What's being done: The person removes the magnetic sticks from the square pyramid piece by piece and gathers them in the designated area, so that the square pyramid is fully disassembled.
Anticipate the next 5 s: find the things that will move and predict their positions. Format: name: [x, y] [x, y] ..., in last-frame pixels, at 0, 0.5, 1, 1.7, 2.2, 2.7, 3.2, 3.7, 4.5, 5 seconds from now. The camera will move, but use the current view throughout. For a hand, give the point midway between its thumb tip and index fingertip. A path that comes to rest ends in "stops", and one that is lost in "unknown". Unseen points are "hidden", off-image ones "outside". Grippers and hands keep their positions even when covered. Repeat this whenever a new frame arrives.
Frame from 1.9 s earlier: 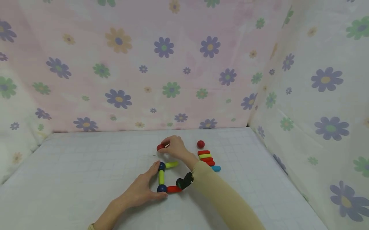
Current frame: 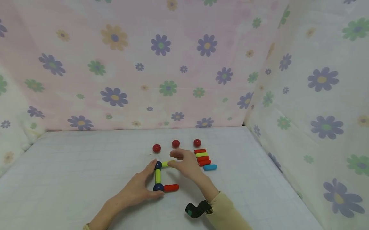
yellow magnetic stick: [165, 164] [168, 164] [168, 165] [168, 166] [169, 166] [176, 161] [201, 161] [213, 164] [210, 170] [210, 171]
right hand: [171, 159] [170, 164] [167, 167] [165, 167] [166, 167] [174, 162] [203, 162] [215, 165] [213, 171] [213, 170]

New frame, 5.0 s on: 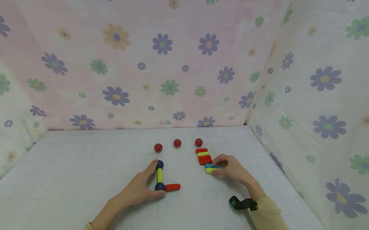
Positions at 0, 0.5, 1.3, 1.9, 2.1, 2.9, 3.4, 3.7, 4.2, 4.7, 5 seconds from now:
red magnetic stick: [173, 187] [173, 187] [173, 187] [173, 187] [173, 187] [173, 186] [174, 186] [173, 185] [183, 175] [200, 171] [203, 174]
right hand: [215, 170] [209, 160] [190, 164] [175, 183] [174, 188] [170, 189] [169, 189] [170, 189] [179, 178] [202, 174] [206, 176]

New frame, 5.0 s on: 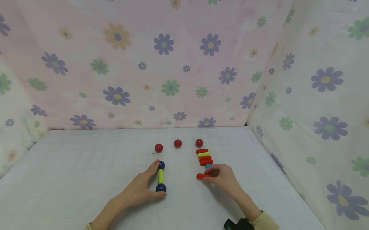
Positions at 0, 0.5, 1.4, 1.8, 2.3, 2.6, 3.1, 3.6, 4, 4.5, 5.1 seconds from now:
dark blue magnetic ball: [161, 165] [161, 165] [161, 165] [161, 165] [161, 165] [161, 165] [163, 166] [169, 169] [177, 168] [180, 171] [181, 172]
yellow magnetic stick: [161, 176] [161, 176] [161, 176] [161, 176] [161, 176] [161, 176] [162, 177] [166, 180] [169, 177] stops
dark blue magnetic ball: [161, 188] [161, 188] [161, 188] [161, 188] [161, 188] [161, 188] [161, 189] [162, 192] [159, 185] [157, 178] [157, 174]
light blue magnetic stick: [209, 166] [211, 165] hidden hidden [218, 165] stops
right hand: [207, 177] [207, 177] [210, 175] [207, 170] [184, 157] [176, 162] [171, 167] [171, 169] [177, 170] [179, 172] [179, 173]

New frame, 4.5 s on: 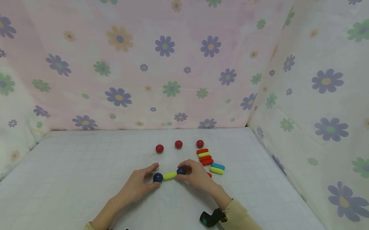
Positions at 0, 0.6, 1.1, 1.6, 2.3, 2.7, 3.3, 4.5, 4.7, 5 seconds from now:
dark blue magnetic ball: [181, 171] [181, 172] [182, 170] [183, 165] [179, 151] [178, 153] stops
right hand: [180, 173] [180, 174] [180, 172] [182, 165] [180, 151] [180, 153] [179, 154] [172, 166] [169, 172] [167, 175]

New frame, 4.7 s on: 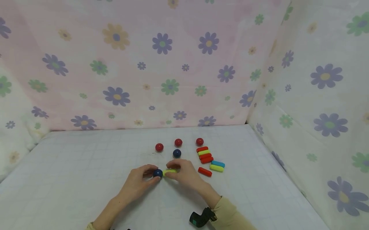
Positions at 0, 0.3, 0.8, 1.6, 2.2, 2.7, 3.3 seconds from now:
yellow magnetic stick: [170, 172] [170, 172] [170, 174] [171, 173] [176, 174] [184, 177] [185, 180]
dark blue magnetic ball: [158, 173] [158, 173] [158, 173] [157, 173] [157, 169] [157, 161] [158, 160]
left hand: [162, 174] [162, 174] [162, 174] [162, 174] [161, 169] [161, 161] [161, 160]
right hand: [168, 171] [167, 174] [165, 176] [166, 176] [172, 177] [181, 180] [183, 181]

